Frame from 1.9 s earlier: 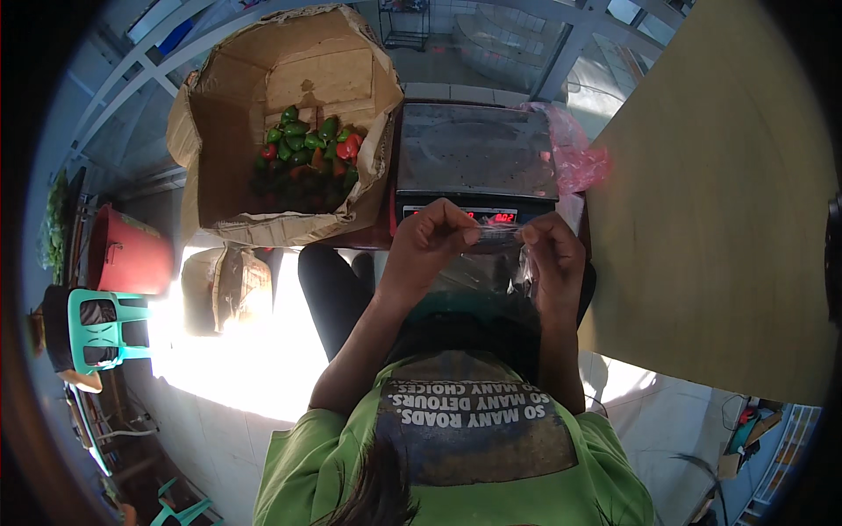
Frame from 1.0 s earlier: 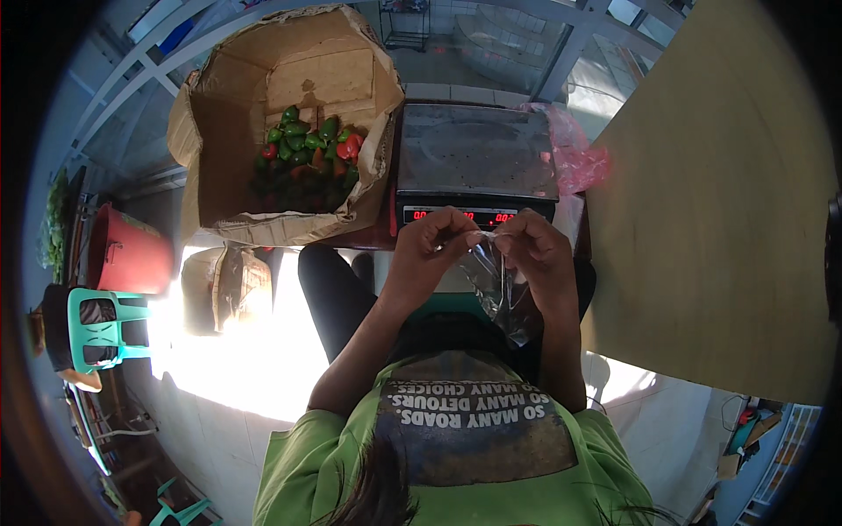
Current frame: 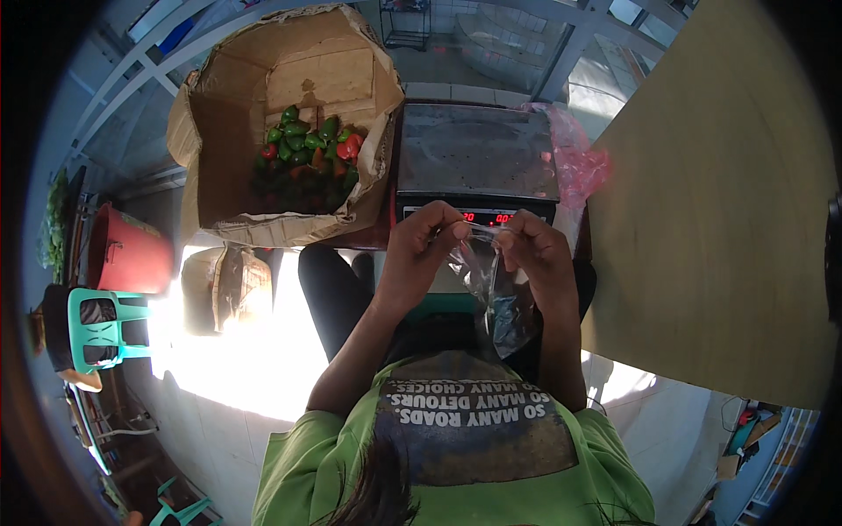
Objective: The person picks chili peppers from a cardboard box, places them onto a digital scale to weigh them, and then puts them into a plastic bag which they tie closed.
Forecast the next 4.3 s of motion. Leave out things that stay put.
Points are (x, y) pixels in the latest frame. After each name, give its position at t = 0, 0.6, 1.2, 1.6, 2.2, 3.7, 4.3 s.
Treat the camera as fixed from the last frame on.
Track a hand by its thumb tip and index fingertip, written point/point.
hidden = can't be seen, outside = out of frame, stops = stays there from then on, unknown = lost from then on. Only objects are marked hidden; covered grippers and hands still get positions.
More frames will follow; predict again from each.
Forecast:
clear plastic bag: (497, 287) (495, 275) (491, 277) (491, 277) (491, 284) (476, 263) (468, 276)
left hand: (464, 228)/(461, 234) (483, 255)/(484, 243) (483, 239)/(479, 234) (478, 236)/(474, 232) (471, 230)/(458, 242) (452, 207)/(468, 214) (429, 203)/(444, 213)
right hand: (501, 236)/(502, 242) (504, 249)/(505, 246) (496, 247)/(503, 248) (496, 252)/(502, 246) (491, 247)/(493, 248) (498, 244)/(487, 245) (500, 251)/(484, 247)

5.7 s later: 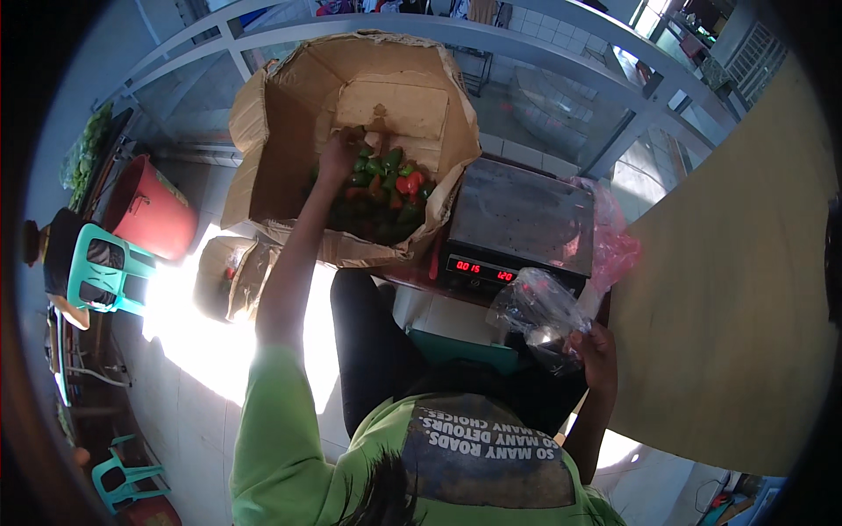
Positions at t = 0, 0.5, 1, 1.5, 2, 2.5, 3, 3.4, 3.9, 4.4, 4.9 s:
clear plastic bag: (539, 316) (541, 312) (542, 308) (542, 296) (551, 300) (593, 305) (605, 313) (603, 308) (588, 296) (580, 293) (586, 298)
red chili pepper: (409, 184) (409, 184) (409, 184) (463, 197) (512, 210) (552, 222) (531, 214) (534, 216) stops
large green chili pepper: hidden hidden hidden hidden hidden (535, 238) (528, 232) (521, 228) (513, 222) stops
small green chili pepper: hidden hidden hidden hidden hidden (558, 210) (546, 209) (536, 208) (524, 208) stops
left hand: (361, 145)/(358, 135) (371, 162)/(366, 140) (375, 165)/(360, 148) (427, 186)/(419, 170) (398, 160)/(396, 151) (557, 234)/(563, 207) (536, 223)/(527, 192) (548, 204)/(542, 169) (334, 191)/(328, 179) (355, 198)/(351, 182) (358, 201)/(359, 190)
right hand: (576, 331)/(569, 336) (572, 329)/(566, 330) (575, 325)/(567, 327) (573, 316)/(567, 321) (583, 320)/(577, 325) (618, 333)/(609, 334) (624, 338)/(614, 341) (625, 334)/(617, 340) (613, 321)/(605, 328) (603, 317)/(597, 315) (609, 322)/(603, 329)

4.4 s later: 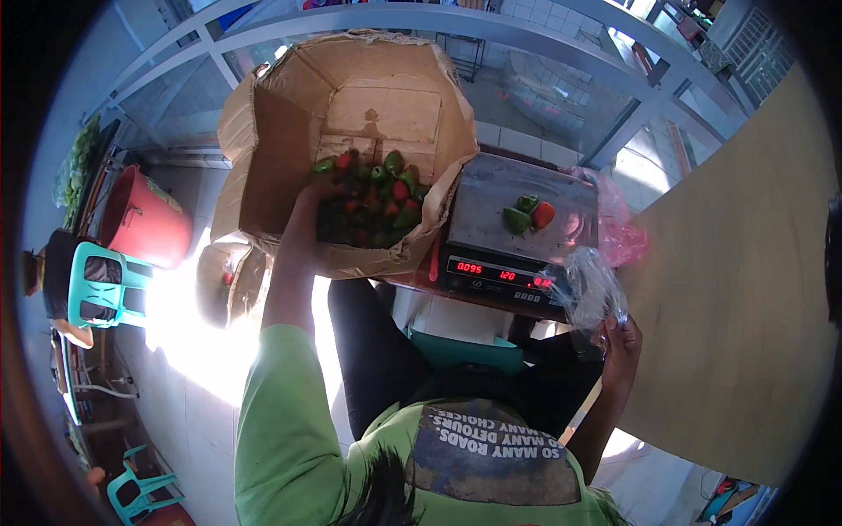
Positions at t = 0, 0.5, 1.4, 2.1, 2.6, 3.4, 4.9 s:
clear plastic bag: (587, 292) (594, 298) (631, 309) (632, 312) (630, 311) (631, 314) (592, 296)
orange chili pepper: hidden hidden (551, 190) (562, 225) stops
red-green chili pepper: hidden hidden (530, 168) (554, 189) (567, 201) (563, 197) (349, 157)
left hand: (353, 196)/(348, 179) (356, 199)/(357, 187) (533, 199)/(538, 172) (545, 229)/(558, 211) (566, 218)/(572, 190) (565, 217)/(561, 190) (363, 158)/(349, 142)
right hand: (611, 317)/(604, 314) (617, 322)/(610, 328) (648, 336)/(639, 338) (646, 340)/(638, 341) (647, 338)/(636, 342) (646, 341)/(636, 345) (610, 325)/(603, 324)

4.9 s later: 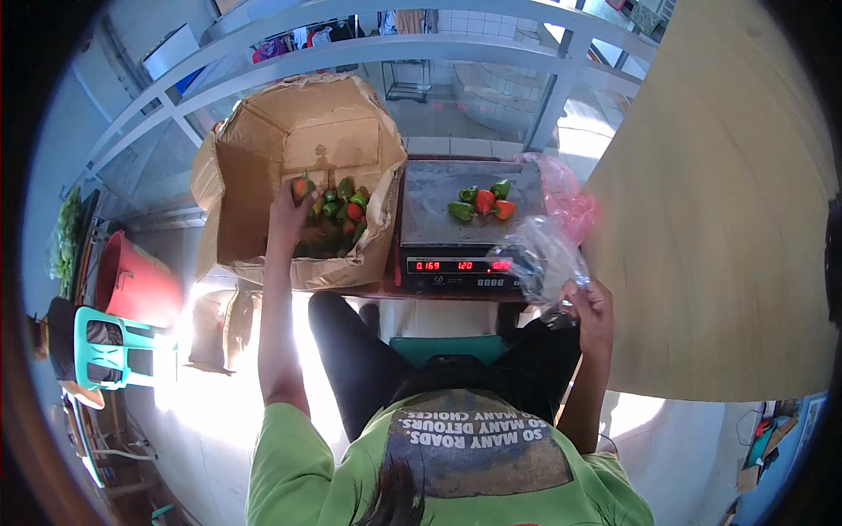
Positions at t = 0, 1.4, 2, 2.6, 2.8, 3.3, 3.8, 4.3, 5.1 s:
clear plastic bag: (543, 263) (465, 326) (464, 329) (466, 277) (470, 276) (483, 285) (477, 286) (449, 309) (471, 279)
red chili pepper: (484, 201) (488, 201) (504, 190) (509, 266) (485, 275) hidden hidden hidden hidden
large green chili pepper: (460, 210) (460, 210) (460, 210) (460, 210) (460, 210) (460, 210) (460, 210) (459, 211) (490, 278)
small green chili pepper: (468, 195) (468, 195) (468, 195) (468, 195) (468, 195) (468, 195) (468, 195) (465, 193) (478, 266)
orange chili pepper: (504, 209) hidden hidden (514, 303) (498, 310) hidden hidden hidden hidden
green chili pepper: (501, 189) hidden hidden (476, 267) hidden hidden hidden hidden hidden
left hand: (313, 188)/(299, 177) (439, 312)/(437, 300) (442, 309)/(448, 292) (449, 251)/(451, 237) (467, 254)/(465, 238) (501, 311)/(504, 296) (470, 306)/(470, 285) (435, 285)/(437, 290) (463, 256)/(466, 262)
right hand: (569, 286)/(563, 288) (486, 214)/(488, 184) (497, 195)/(506, 180) (517, 278)/(493, 252) (483, 284)/(474, 265) (516, 273)/(498, 270) (476, 292)/(468, 286) (464, 223)/(469, 204) (505, 283)/(488, 265)

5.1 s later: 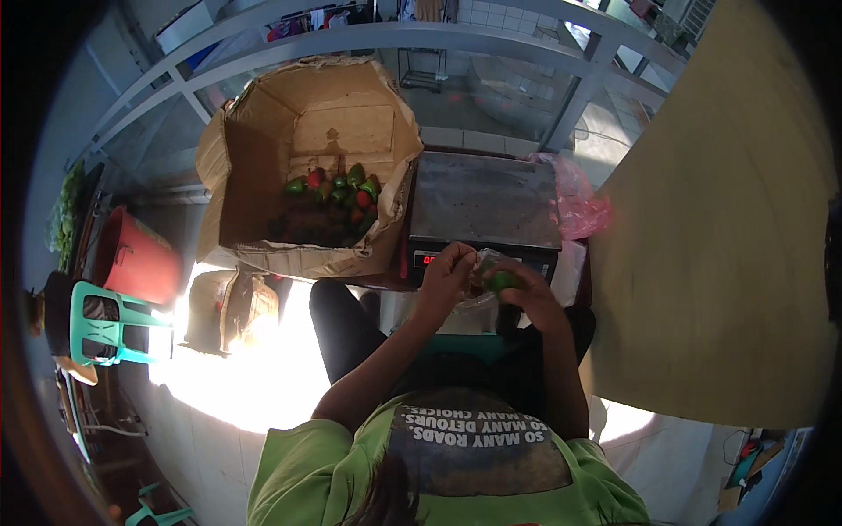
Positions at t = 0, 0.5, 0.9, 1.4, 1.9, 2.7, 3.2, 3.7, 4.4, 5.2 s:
clear plastic bag: (479, 279) (459, 276) (467, 288) (479, 290) (489, 253) (507, 249) (481, 235) (499, 269) (464, 295) (482, 296)
red chili pepper: hidden hidden hidden (479, 310) (489, 271) (474, 299) (475, 291) hidden hidden (455, 313)
left hand: (473, 255)/(475, 261) (449, 228)/(452, 235) (456, 248)/(458, 239) (458, 242)/(460, 232) (460, 225)/(455, 192) (556, 187)/(560, 176) (502, 282)/(510, 255) (489, 268)/(481, 287) (459, 291)/(471, 274) (474, 291)/(483, 281)
right hand: (515, 287)/(499, 267) (471, 280)/(475, 262) (461, 266)/(462, 257) (497, 261)/(503, 248) (523, 235)/(525, 220) (493, 252)/(485, 258) (481, 242)/(480, 233) (612, 207)/(596, 209) (514, 304)/(518, 299) (527, 295)/(531, 268)

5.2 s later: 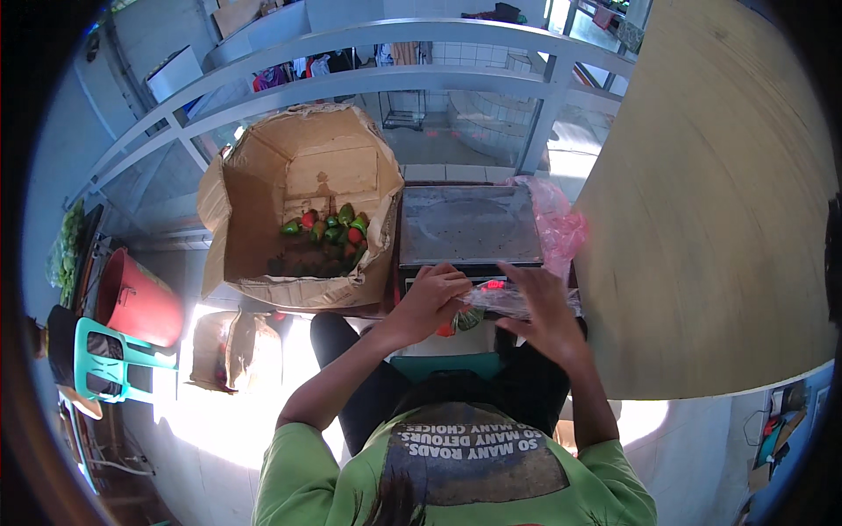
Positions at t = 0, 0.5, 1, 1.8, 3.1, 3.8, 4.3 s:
clear plastic bag: (470, 309) (466, 325) (461, 313) (481, 266) (498, 284) (506, 287) (516, 341)
red chili pepper: (446, 327) (452, 342) (468, 312) (490, 269) hidden (506, 276) (522, 336)
left hand: (462, 306)/(469, 296) (463, 292)/(475, 302) (460, 305)/(459, 307) (474, 242)/(469, 248) (487, 271)/(483, 263) (492, 273)/(482, 270) (511, 321)/(510, 309)
right hand: (511, 303)/(511, 277) (484, 292)/(484, 291) (506, 319)/(509, 316) (451, 302)/(450, 295) (497, 315)/(494, 323) (490, 301)/(476, 313) (530, 309)/(522, 300)

